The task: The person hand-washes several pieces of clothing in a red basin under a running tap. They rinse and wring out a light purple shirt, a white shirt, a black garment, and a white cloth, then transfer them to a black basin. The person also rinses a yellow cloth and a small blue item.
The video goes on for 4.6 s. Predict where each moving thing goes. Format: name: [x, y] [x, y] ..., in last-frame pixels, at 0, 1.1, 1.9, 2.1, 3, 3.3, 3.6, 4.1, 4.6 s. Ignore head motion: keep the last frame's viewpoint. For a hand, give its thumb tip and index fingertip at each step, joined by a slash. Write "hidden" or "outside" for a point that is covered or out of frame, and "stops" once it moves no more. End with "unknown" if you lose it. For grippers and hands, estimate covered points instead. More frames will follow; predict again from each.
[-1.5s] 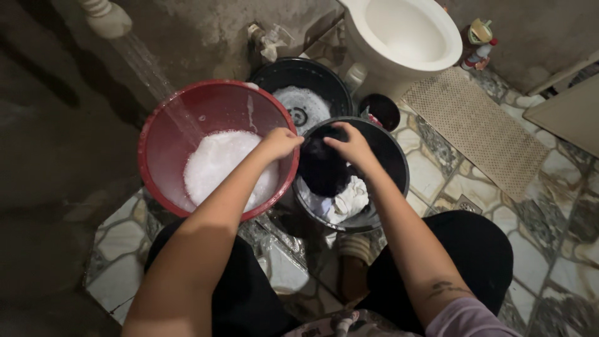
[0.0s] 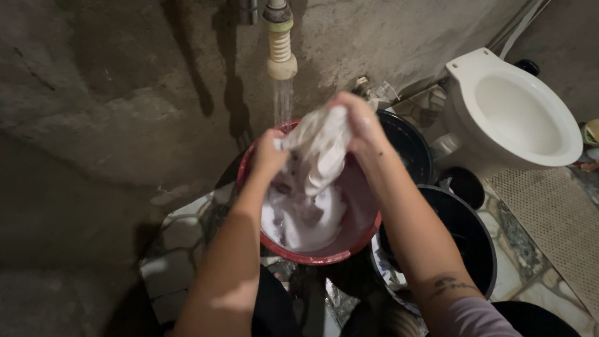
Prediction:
white shirt with dark striped trim: [316, 150] [296, 144] [273, 155] [273, 147] [291, 139] [274, 135] [262, 128] [298, 135] [315, 97]
left hand: [288, 152]/[280, 133] [275, 111]/[273, 109] [253, 94]/[266, 103] [243, 84]/[265, 88] [275, 121]/[273, 119] [246, 100]/[254, 94] [220, 93]/[240, 84] [302, 146]/[273, 106] [264, 106]/[265, 99]
right hand: [332, 101]/[334, 103] [321, 105]/[318, 110] [293, 126]/[285, 102] [276, 165]/[269, 152] [303, 84]/[307, 75] [279, 135]/[280, 106] [290, 159]/[289, 156] [315, 93]/[313, 85] [383, 66]/[365, 55]

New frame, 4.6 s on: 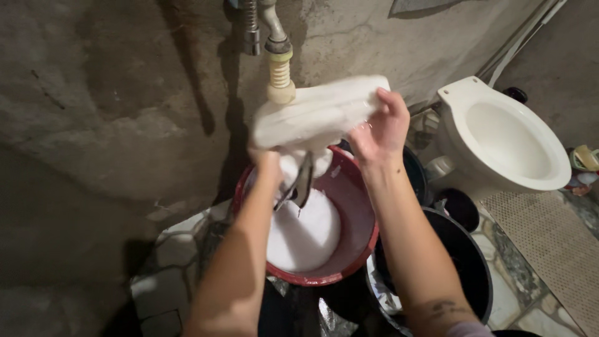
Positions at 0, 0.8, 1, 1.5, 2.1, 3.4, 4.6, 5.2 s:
white shirt with dark striped trim: [316, 120] [287, 141] [289, 145] [297, 163] [285, 148] [437, 199] [433, 260] [433, 260]
left hand: [267, 127]/[268, 120] [262, 152]/[263, 147] [224, 129]/[279, 145] [289, 133]/[284, 127] [243, 127]/[254, 125] [402, 197]/[402, 197] [277, 202]/[272, 201] [249, 178]/[251, 168]
right hand: [381, 95]/[364, 85] [321, 114]/[305, 110] [313, 113]/[299, 114] [296, 145]/[281, 150] [343, 142]/[298, 135] [472, 178]/[464, 175] [292, 236]/[292, 218] [312, 209]/[311, 200]

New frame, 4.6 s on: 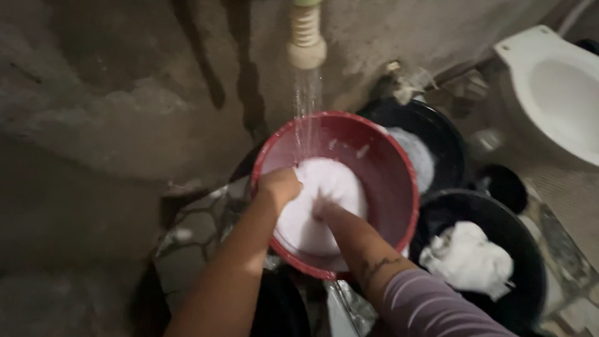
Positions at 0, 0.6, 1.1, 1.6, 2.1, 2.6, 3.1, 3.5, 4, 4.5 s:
red plastic bucket: [335, 195] [335, 199] [332, 190] [311, 193] [286, 206] [285, 208] [291, 215] [285, 218] [252, 189] [320, 187]
left hand: [296, 186]/[291, 184] [265, 160]/[267, 149] [267, 175]/[257, 178] [272, 147]/[260, 149] [315, 157]/[304, 153] [343, 158]/[333, 152] [356, 169]/[343, 172] [355, 166]/[348, 165] [362, 159]/[355, 164] [316, 145]/[310, 159]
right hand: [312, 220]/[311, 200] [335, 194]/[334, 184] [403, 189]/[406, 162] [372, 213]/[387, 180] [337, 226]/[341, 208] [344, 186]/[327, 190] [343, 208]/[335, 189] [350, 214]/[338, 189] [356, 205]/[352, 182] [321, 203]/[324, 191]

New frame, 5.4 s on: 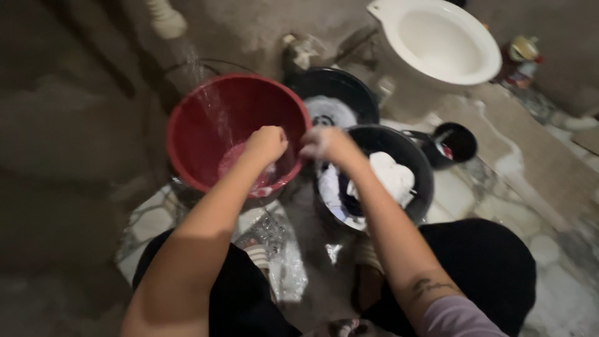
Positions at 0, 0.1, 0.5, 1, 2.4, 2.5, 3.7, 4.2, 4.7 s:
black garment: [352, 195] [352, 195] [352, 195] [352, 195] [354, 189] [355, 188] [261, 87] [269, 138] [269, 138]
white shirt with dark striped trim: [388, 180] [388, 180] [369, 185] [369, 107] [254, 164] [254, 164] [254, 164] hidden hidden
pale lilac-white shirt: [329, 189] [329, 189] [329, 189] [329, 189] [329, 189] [329, 189] [329, 189] [329, 189] [342, 185]
left hand: [285, 143]/[284, 141] [304, 144]/[303, 143] [346, 165]/[343, 164] [351, 131]/[331, 97] [338, 160]/[336, 157] [335, 159]/[334, 152] [239, 105]/[222, 80] [327, 142]/[324, 142] [332, 154]/[330, 152]
right hand: [305, 154]/[304, 143] [345, 148]/[345, 139] [382, 186]/[383, 178] [375, 96]/[377, 81] [356, 179]/[358, 171] [359, 167]/[361, 165] [307, 123]/[304, 115] [339, 158]/[348, 162] [344, 187]/[344, 180]

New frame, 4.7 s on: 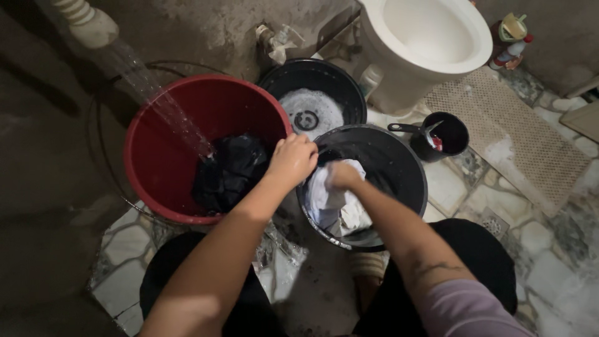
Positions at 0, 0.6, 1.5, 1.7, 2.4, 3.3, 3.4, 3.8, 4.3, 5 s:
pale lilac-white shirt: [329, 187] [336, 108] [216, 191] stops
light purple shirt: [323, 217] [323, 217] [323, 217] [322, 186] [338, 92] [219, 123] [240, 114] [225, 167] stops
light purple garment: hidden hidden hidden hidden [321, 194] [321, 194] [321, 194] [319, 188] [325, 160] [236, 157]
left hand: [315, 157]/[313, 154] [335, 143]/[293, 85] [307, 154]/[308, 147] [323, 163]/[323, 156] [332, 157]/[312, 110] [204, 110]/[190, 87] [224, 117]/[202, 91] [290, 148]/[291, 134] [308, 157]/[296, 118] [277, 141]/[270, 114]
right hand: [332, 185]/[332, 178] [340, 75]/[345, 51] [335, 173]/[340, 172] [332, 197]/[336, 194] [341, 100]/[338, 87] [330, 165]/[340, 166] [324, 169]/[333, 167] [317, 202]/[313, 183] [327, 133]/[331, 133] [331, 165]/[335, 157]

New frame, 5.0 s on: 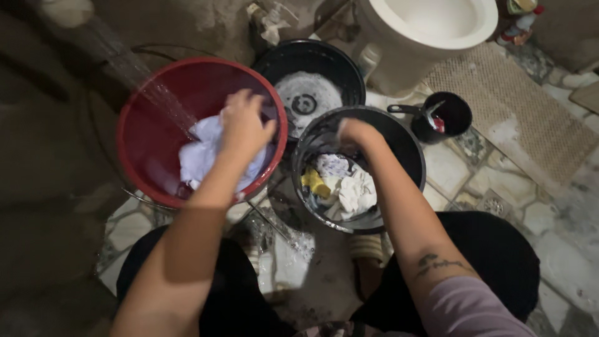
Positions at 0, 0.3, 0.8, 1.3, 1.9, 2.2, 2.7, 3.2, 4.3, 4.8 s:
white cloth: [357, 193] [349, 191] [337, 141] [241, 81] [188, 167] stops
bunch of yellow and patterned cloths: [321, 176] [321, 176] [321, 176] [321, 176] [324, 180] [321, 178] [323, 158] [258, 75] [225, 145] [225, 145]
small blue cloth: hidden hidden hidden [324, 201] [319, 191] [317, 187] [315, 182] [243, 105] [167, 103] [155, 101]
left hand: [271, 126]/[262, 99] [332, 162]/[337, 154] [329, 152]/[314, 109] [244, 102]/[217, 66] [310, 165]/[311, 154] [306, 169]/[306, 163] [318, 168]/[317, 131] [266, 100]/[228, 67] [153, 51]/[150, 55] [136, 72]/[156, 69]
right hand: [330, 149]/[334, 142] [354, 197]/[355, 175] [341, 136]/[343, 137] [277, 92]/[273, 71] [321, 189]/[318, 169] [322, 204]/[314, 173] [318, 162]/[312, 153] [266, 85]/[255, 66] [189, 103]/[185, 96] [146, 66]/[149, 62]

